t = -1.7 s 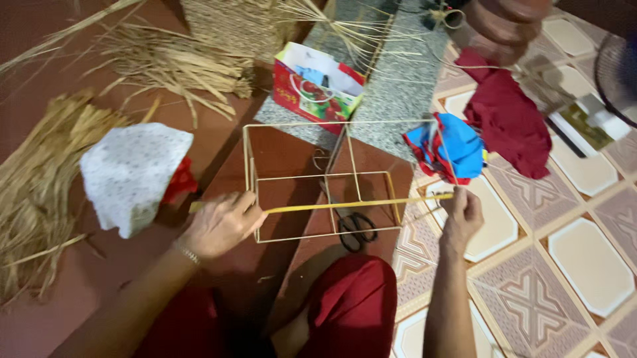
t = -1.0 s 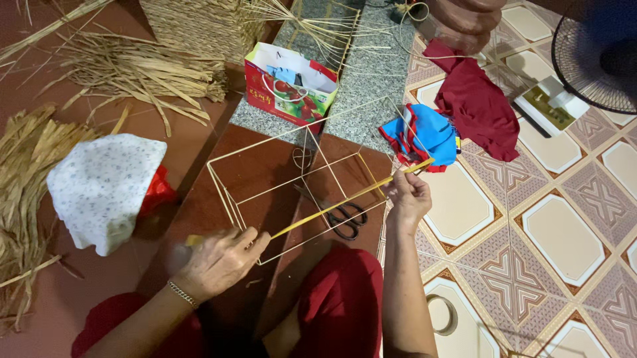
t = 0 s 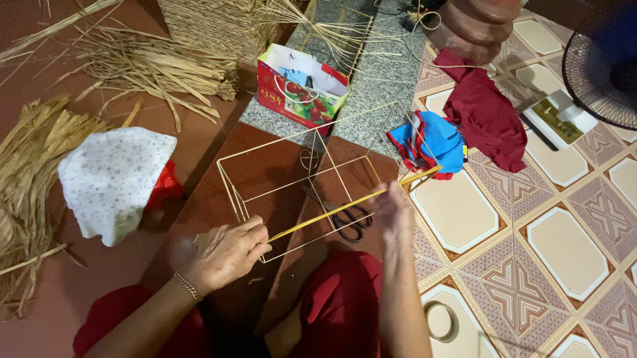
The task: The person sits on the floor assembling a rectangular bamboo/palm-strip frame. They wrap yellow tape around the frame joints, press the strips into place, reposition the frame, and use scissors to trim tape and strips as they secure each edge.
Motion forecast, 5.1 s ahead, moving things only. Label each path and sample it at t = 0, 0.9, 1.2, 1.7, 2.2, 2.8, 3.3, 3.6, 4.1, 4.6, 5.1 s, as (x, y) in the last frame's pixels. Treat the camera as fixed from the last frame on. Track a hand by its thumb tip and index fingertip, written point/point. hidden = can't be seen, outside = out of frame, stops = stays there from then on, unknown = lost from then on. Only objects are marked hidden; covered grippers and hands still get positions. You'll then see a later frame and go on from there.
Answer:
rectangular wire basket frame: (324, 179) (326, 179) (327, 180) (328, 177) (330, 176) (332, 174) (332, 177) (333, 175) (333, 173) (328, 175) (248, 162)
roll of yellow tape: (203, 242) (208, 242) (212, 243) (216, 243) (217, 245) (218, 246) (264, 258) (244, 269) (253, 265) (263, 237) (184, 138)
left hand: (269, 247)/(259, 242) (273, 249)/(264, 246) (274, 250)/(267, 249) (277, 252)/(270, 252) (277, 251)/(268, 251) (279, 251)/(273, 253) (275, 274)/(273, 237) (250, 285)/(243, 275) (259, 269)/(244, 277) (255, 241)/(254, 257) (166, 167)/(178, 144)
right hand: (394, 184)/(392, 188) (435, 169)/(431, 165) (432, 170)/(423, 170) (345, 211)/(341, 218) (296, 234)/(292, 238) (362, 202)/(354, 212) (282, 250)/(282, 239) (281, 251)/(280, 245) (276, 254)/(283, 245) (291, 213)/(287, 216) (249, 93)/(247, 97)

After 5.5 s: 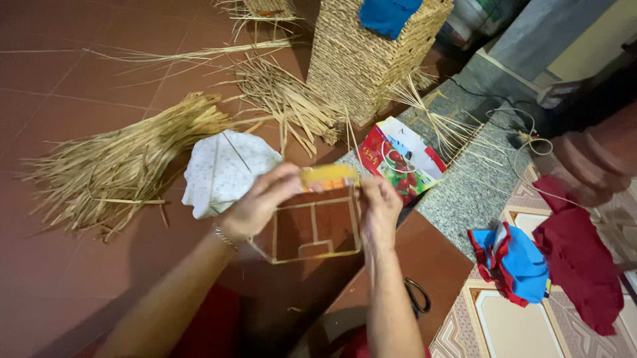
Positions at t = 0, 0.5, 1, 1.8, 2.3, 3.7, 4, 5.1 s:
rectangular wire basket frame: (304, 199) (308, 214) (309, 213) (311, 206) (308, 206) (325, 208) (323, 207) (319, 207)
roll of yellow tape: (328, 178) (355, 240) (280, 237) (220, 224) (220, 218) (242, 236) (245, 238) (258, 252)
left hand: (299, 183)/(311, 190) (339, 234)/(338, 245) (280, 217)/(270, 233) (237, 224)/(221, 225) (248, 219)/(240, 206) (287, 250)/(279, 246) (291, 247)/(281, 247) (266, 262)/(265, 230)
right hand: (368, 182)/(364, 181) (373, 242)/(371, 243) (370, 235)/(368, 238) (381, 235)/(380, 238) (382, 233)/(383, 234) (331, 241)/(333, 232) (330, 240)/(327, 228) (281, 249)/(288, 245)

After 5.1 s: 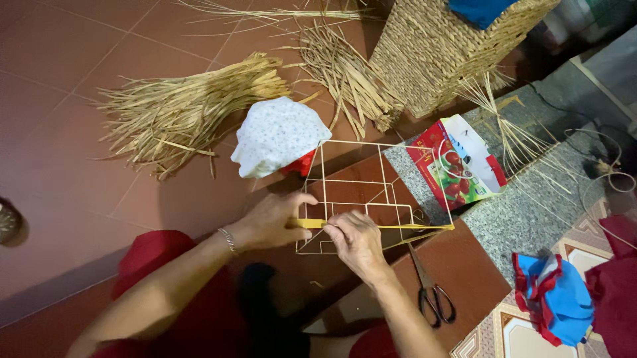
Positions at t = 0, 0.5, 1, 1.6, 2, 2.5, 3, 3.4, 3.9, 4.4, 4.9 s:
rectangular wire basket frame: (370, 195) (371, 195) (368, 195) (314, 196) (305, 204) (318, 206) (330, 202) (328, 202) (329, 202) (343, 202) (341, 200)
roll of yellow tape: (301, 224) (300, 240) (308, 239) (370, 221) (353, 239) (284, 239) (227, 235) (219, 229) (215, 228) (261, 251) (262, 252)
left hand: (307, 236)/(311, 204) (307, 229)/(301, 231) (311, 231)/(301, 244) (353, 207)/(365, 222) (346, 237)/(348, 243) (283, 226)/(278, 237) (240, 224)/(228, 233) (245, 226)/(233, 208) (241, 231)/(246, 227) (298, 265)/(292, 265) (300, 269)/(301, 258)
right hand: (325, 227)/(331, 225) (327, 224)/(330, 225) (325, 209)/(331, 215) (423, 207)/(422, 209) (390, 227)/(390, 227) (399, 231)/(400, 231) (408, 229)/(409, 232) (409, 229)/(409, 232) (410, 223)/(412, 224) (412, 218)/(409, 222) (384, 218)/(386, 216)

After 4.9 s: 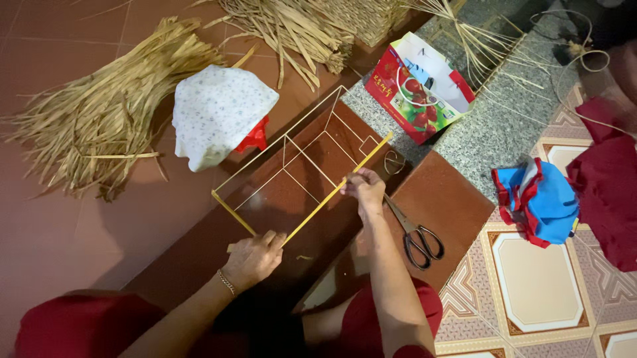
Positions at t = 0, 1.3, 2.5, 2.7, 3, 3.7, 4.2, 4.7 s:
rectangular wire basket frame: (304, 167) (310, 170) (321, 152) (323, 150) stops
roll of yellow tape: (234, 248) hidden hidden hidden (288, 233) (286, 247) (287, 247) (286, 255)
black-handled scissors: (414, 235) (414, 235) (407, 229) (403, 227) (399, 235) (335, 287) (325, 272) (323, 273)
left hand: (278, 252)/(276, 240) (287, 253)/(276, 249) (298, 224)/(293, 210) (293, 235)/(283, 214) (299, 231)/(293, 226) (294, 236)/(288, 233) stops
right hand: (355, 172)/(357, 169) (327, 200)/(328, 197) (406, 249)/(426, 227) (408, 246)/(426, 230) (402, 238)/(415, 228) (350, 278)/(346, 284) (331, 270)/(324, 261) (324, 268)/(320, 251)

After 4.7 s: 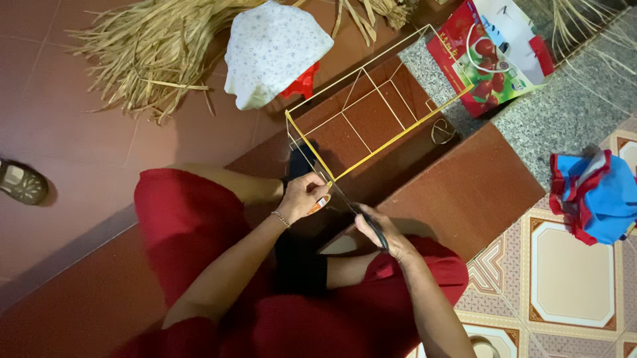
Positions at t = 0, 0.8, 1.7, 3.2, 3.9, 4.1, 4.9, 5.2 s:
rectangular wire basket frame: (376, 106) (375, 108) (352, 125) (409, 95) (409, 95) (409, 95) (404, 88) (405, 94)
roll of yellow tape: (317, 203) (320, 200) (361, 132) (375, 193) (397, 193) (401, 180) (417, 161) (397, 160)
black-handled scissors: (361, 216) (425, 203) (482, 241) stops
left hand: (327, 188)/(323, 187) (330, 199)/(322, 197) (381, 93)/(374, 98) (377, 186)/(380, 183) (389, 213)/(404, 177) (400, 191)/(408, 175) (412, 172)/(416, 157) (395, 168)/(396, 158)
right hand: (355, 219)/(352, 205) (418, 205)/(420, 194) (422, 215)/(437, 213) (455, 174)/(460, 164) (435, 186)/(437, 189) (456, 166)/(456, 171) (459, 148)/(468, 151) (460, 146)/(471, 152)

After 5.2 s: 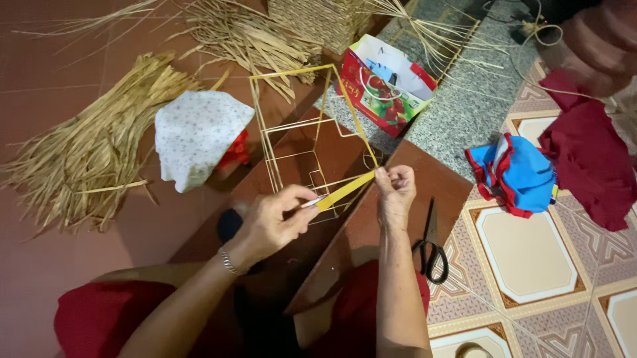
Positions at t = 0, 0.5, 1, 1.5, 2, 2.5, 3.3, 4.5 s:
rectangular wire basket frame: (314, 141) (312, 144) (310, 145) (310, 145) (304, 144) (279, 139) (278, 143) (294, 151)
roll of yellow tape: (315, 204) (259, 203) (239, 199) (242, 194) (245, 195) (264, 196) (322, 199) (304, 179)
left hand: (314, 212)/(314, 202) (283, 202)/(267, 202) (274, 202)/(282, 190) (289, 202)/(290, 196) (300, 199)/(295, 193) (311, 199)/(308, 200) (322, 221)/(321, 185) (315, 184)/(310, 181)
right hand: (380, 170)/(391, 171) (382, 170)/(392, 172) (378, 173)/(380, 170) (374, 174)/(371, 167) (372, 161)/(375, 157) (359, 142)/(363, 140) (341, 173)/(337, 177) (364, 170)/(364, 172)

